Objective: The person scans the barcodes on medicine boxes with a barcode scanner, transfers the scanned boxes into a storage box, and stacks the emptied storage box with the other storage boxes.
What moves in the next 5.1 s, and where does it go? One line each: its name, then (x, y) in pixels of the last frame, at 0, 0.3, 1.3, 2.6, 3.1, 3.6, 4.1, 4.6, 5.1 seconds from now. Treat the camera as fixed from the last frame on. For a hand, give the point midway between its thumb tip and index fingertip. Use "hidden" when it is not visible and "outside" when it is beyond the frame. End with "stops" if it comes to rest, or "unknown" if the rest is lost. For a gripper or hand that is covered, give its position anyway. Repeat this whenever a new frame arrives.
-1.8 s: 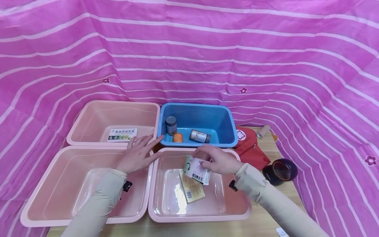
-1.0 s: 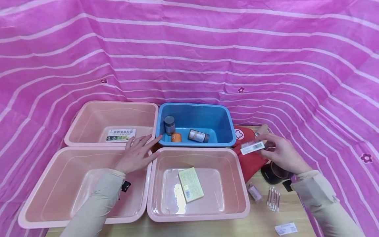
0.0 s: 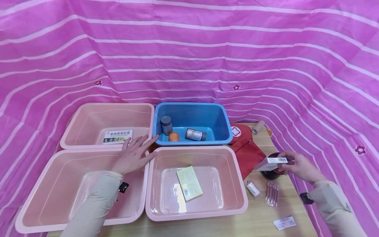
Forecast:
white and green medicine box: (272, 163) (272, 165) (236, 136) (117, 120) (136, 136) stops
right hand: (277, 164) (278, 166) (239, 136) (117, 116) (128, 124) (162, 165) (181, 174) (185, 179) (182, 181)

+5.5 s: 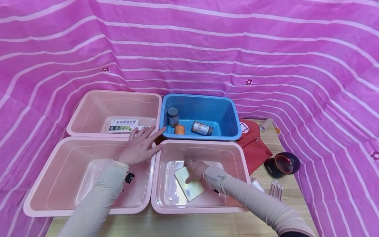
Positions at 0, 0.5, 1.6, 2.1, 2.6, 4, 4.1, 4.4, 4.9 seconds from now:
yellow medicine box: (189, 183) (188, 186) (193, 167) (202, 158) (226, 143) (278, 165) (278, 164) (277, 164) (265, 152)
right hand: (181, 176) (183, 176) (185, 155) (195, 144) (224, 133) (281, 165) (281, 165) (280, 165) (269, 152)

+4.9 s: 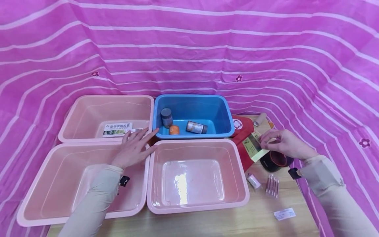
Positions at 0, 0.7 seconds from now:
yellow medicine box: (255, 146) (209, 121)
right hand: (260, 147) (213, 123)

